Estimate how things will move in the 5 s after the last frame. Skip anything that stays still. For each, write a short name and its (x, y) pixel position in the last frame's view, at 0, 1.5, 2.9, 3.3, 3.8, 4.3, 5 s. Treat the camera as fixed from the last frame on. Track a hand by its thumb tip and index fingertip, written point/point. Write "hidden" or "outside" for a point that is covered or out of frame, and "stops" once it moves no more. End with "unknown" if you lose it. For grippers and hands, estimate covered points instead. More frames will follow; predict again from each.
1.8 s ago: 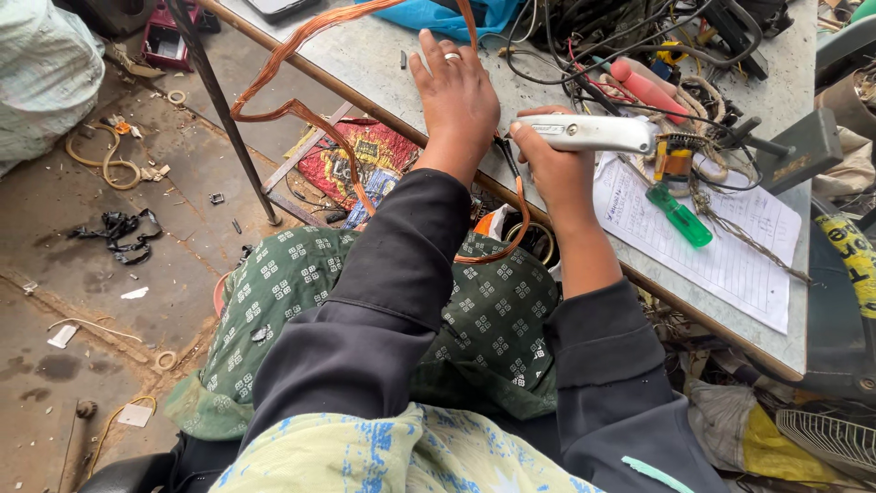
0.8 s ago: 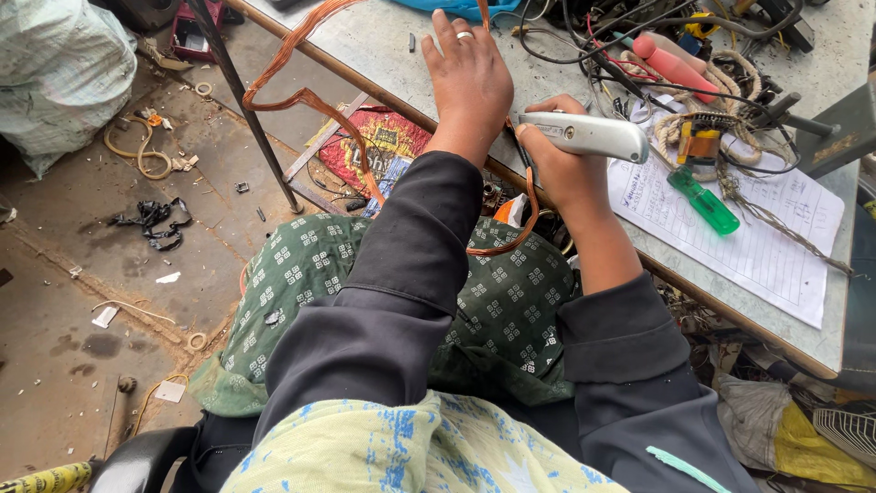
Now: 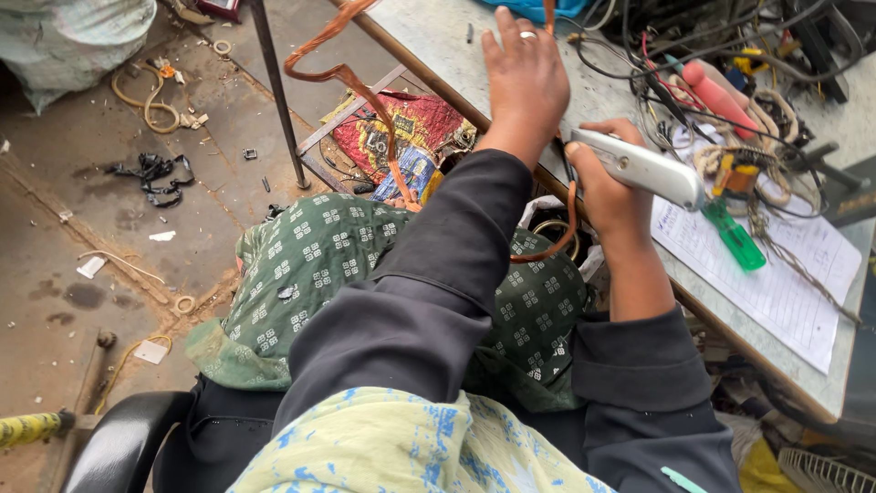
silver utility knife: (637, 166) (644, 116) (663, 185) (634, 135) (638, 131) (634, 129) (637, 155)
copper wire loop: (383, 116) (377, 109) (372, 110) (364, 107) (371, 114) (377, 111) (367, 116)
black insulation piece: (565, 160) (565, 139) (561, 145) (553, 139) stops
left hand: (549, 57)/(532, 27) (538, 50)/(521, 13) (536, 48)/(518, 21) (525, 37)/(502, 13) stops
right hand: (572, 150)/(582, 133) (567, 105)/(574, 100) (586, 164)/(595, 152) (558, 115)/(566, 110) (563, 122)/(572, 116) (564, 115)/(575, 108) (565, 136)/(574, 126)

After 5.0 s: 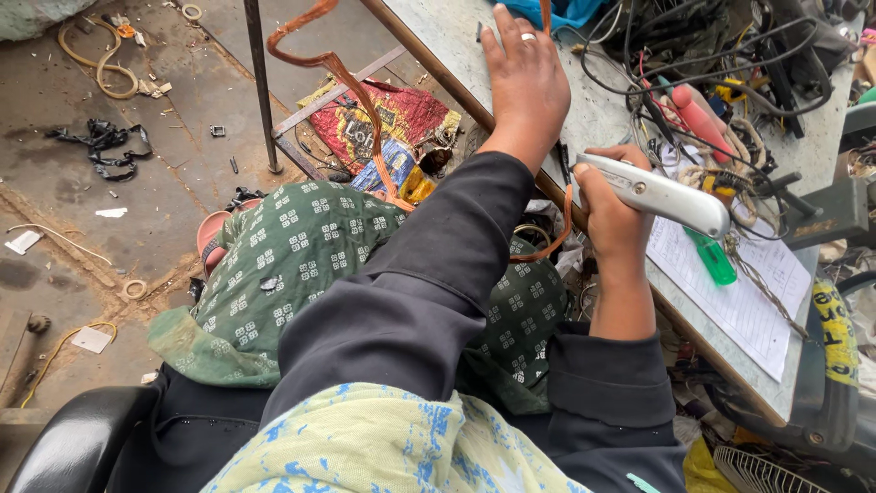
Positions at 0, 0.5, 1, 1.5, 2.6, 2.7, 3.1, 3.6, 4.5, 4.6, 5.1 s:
silver utility knife: (653, 193) (650, 175) (647, 204) (683, 212) (666, 204) (676, 205) (688, 211) (621, 204) (651, 232) stops
copper wire loop: (374, 118) (370, 117) (369, 122) (376, 110) (377, 114) (376, 111) (377, 119) (423, 87) (393, 240) (396, 244) (423, 264)
black insulation piece: (564, 163) (562, 164) (559, 165) (557, 152) (558, 152) (557, 154) (560, 156) (550, 164) (489, 302) (487, 311) (485, 337)
left hand: (548, 61)/(527, 30) (542, 66)/(528, 29) (539, 67)/(525, 28) (536, 51)/(523, 22) (536, 55)/(522, 19) (536, 54)/(520, 19) (541, 53)/(525, 21) (557, 43)/(552, 32) (444, 258)/(416, 208) (450, 272)/(420, 219) (480, 327)/(479, 317)
right hand: (584, 167)/(593, 157) (576, 156)/(587, 146) (579, 178)/(587, 165) (606, 176)/(611, 166) (591, 176)/(598, 166) (597, 171)/(603, 160) (612, 174)/(620, 161) (653, 190)/(653, 139) (505, 315)/(497, 317) (512, 318)/(494, 325) (505, 318)/(483, 344)

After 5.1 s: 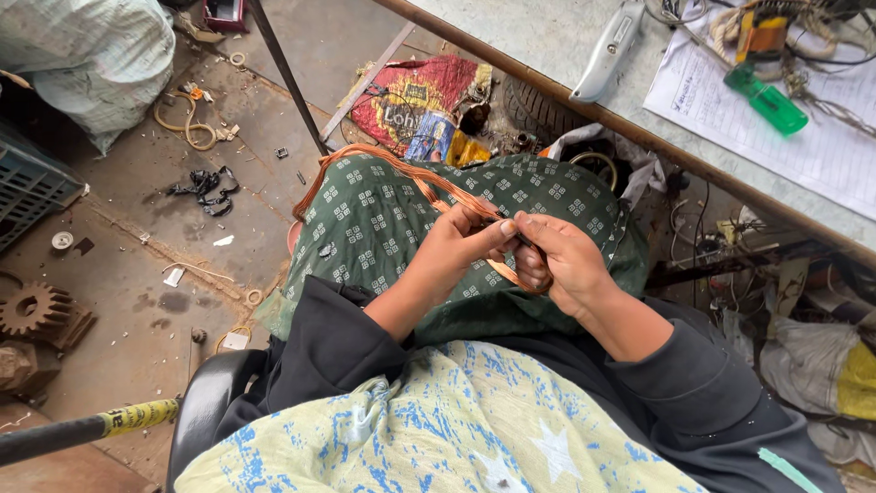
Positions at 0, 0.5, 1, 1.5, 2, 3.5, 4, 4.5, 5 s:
copper wire loop: (438, 185) (446, 180) (440, 186) (448, 177) (447, 174) (425, 189) (402, 229) (387, 229) (395, 215)
black insulation piece: (513, 236) (520, 235) (515, 230) (516, 225) (517, 225) (503, 236) (500, 241) (626, 178) hidden
left hand: (504, 226)/(505, 222) (499, 232)/(505, 222) (498, 237)/(505, 233) (499, 229)/(518, 227) (494, 220)/(505, 217) (452, 195)/(465, 181) (413, 186)/(425, 232) (382, 179)/(403, 231) (405, 177)/(421, 227)
right hand: (528, 213)/(514, 242) (531, 216)/(517, 237) (528, 222)/(527, 231) (530, 224)/(530, 229) (533, 221)/(533, 227) (513, 229)/(504, 247) (506, 216)/(493, 238) (630, 159)/(619, 172) (533, 189)/(543, 212)

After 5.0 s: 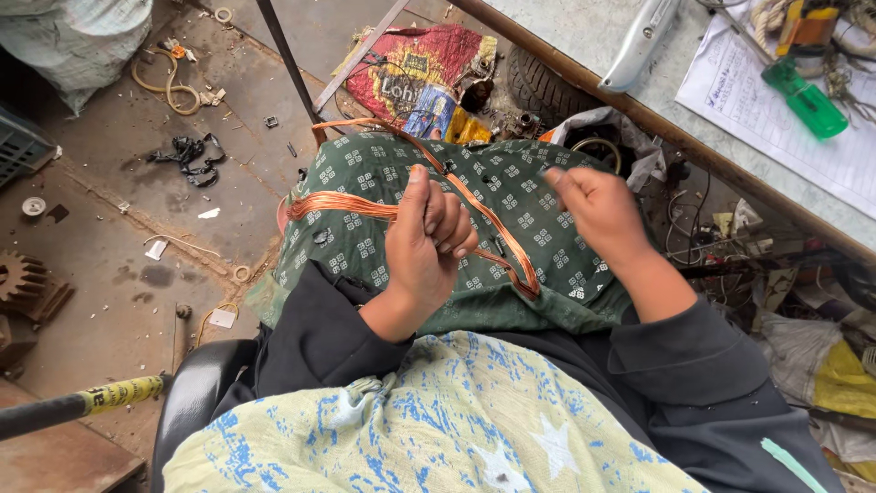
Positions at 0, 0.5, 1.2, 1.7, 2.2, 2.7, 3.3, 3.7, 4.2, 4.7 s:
copper wire loop: (397, 212) (399, 211) (393, 210) (390, 208) (394, 209) (406, 222) (461, 229) (470, 234) (475, 226) (510, 212)
left hand: (409, 171)/(425, 226) (414, 172)/(426, 225) (403, 167)/(418, 221) (400, 167)/(415, 217) (404, 167)/(416, 219) (513, 265)/(480, 300) (463, 179)/(480, 182) (414, 160)/(421, 162) (415, 154)/(431, 153) (372, 149)/(383, 154)
right hand: (546, 181)/(554, 205) (505, 224)/(522, 221) (496, 271)/(500, 274) (516, 242)/(505, 203) (503, 245)/(503, 268) (490, 230)/(501, 199) (534, 175)/(524, 167) (554, 177)/(548, 161) (520, 213)/(511, 186) (630, 182)/(616, 156)

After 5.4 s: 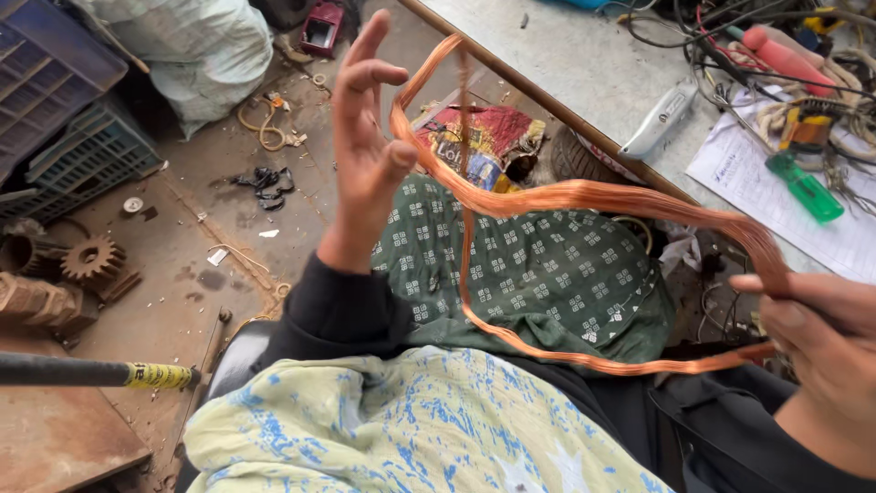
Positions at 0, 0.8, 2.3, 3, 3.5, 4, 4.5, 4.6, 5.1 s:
copper wire loop: (561, 199) (618, 242) (511, 258) (533, 214) (571, 238) (559, 223) (508, 220) (507, 222) (454, 263)
left hand: (416, 157)/(398, 73) (646, 413)/(669, 349) (536, 272)/(509, 257) (510, 172)/(515, 202) (526, 286)/(542, 203) (519, 232)/(522, 201) (491, 159)/(492, 164) (491, 158)/(497, 167) (384, 123)/(440, 168)
right hand: (777, 304)/(751, 275) (774, 200)/(750, 185) (558, 272)/(558, 282) (564, 251)/(546, 285) (665, 277)/(628, 287) (727, 244)/(667, 258) (625, 247)/(562, 244) (602, 253)/(541, 250) (431, 366)/(444, 267)

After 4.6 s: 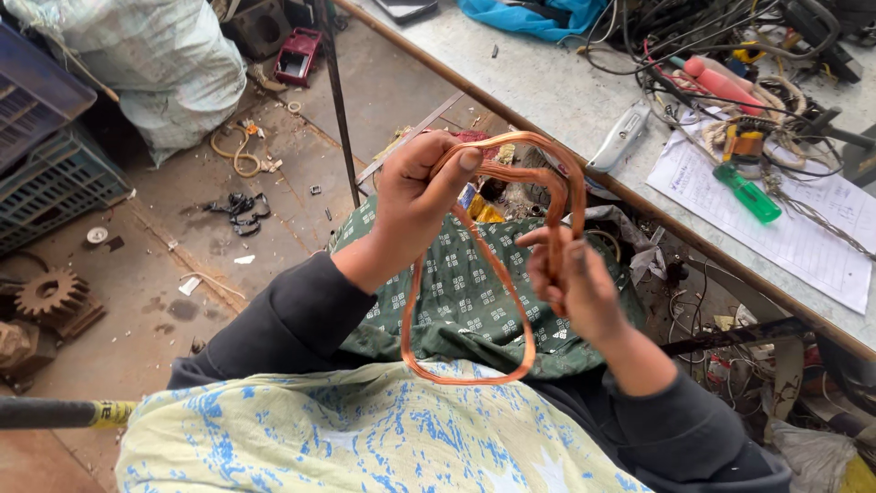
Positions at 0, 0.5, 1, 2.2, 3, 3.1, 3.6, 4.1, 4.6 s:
copper wire loop: (490, 219) (441, 261) (457, 291) (499, 225) (486, 215) (494, 218) (507, 255) (514, 301) (473, 218)
left hand: (472, 156)/(478, 165) (369, 123)/(423, 167) (439, 172)/(468, 207) (492, 194)/(493, 156) (463, 150)/(501, 177) (465, 148)/(505, 184) (495, 189)/(531, 210) (521, 235)/(550, 242) (470, 155)/(498, 187)
right hand: (581, 243)/(524, 246) (423, 366)/(430, 269) (404, 331)/(402, 314) (468, 256)/(475, 236) (552, 224)/(558, 207) (538, 225)/(535, 217) (451, 318)/(447, 345) (428, 364)/(427, 403) (479, 278)/(439, 267)

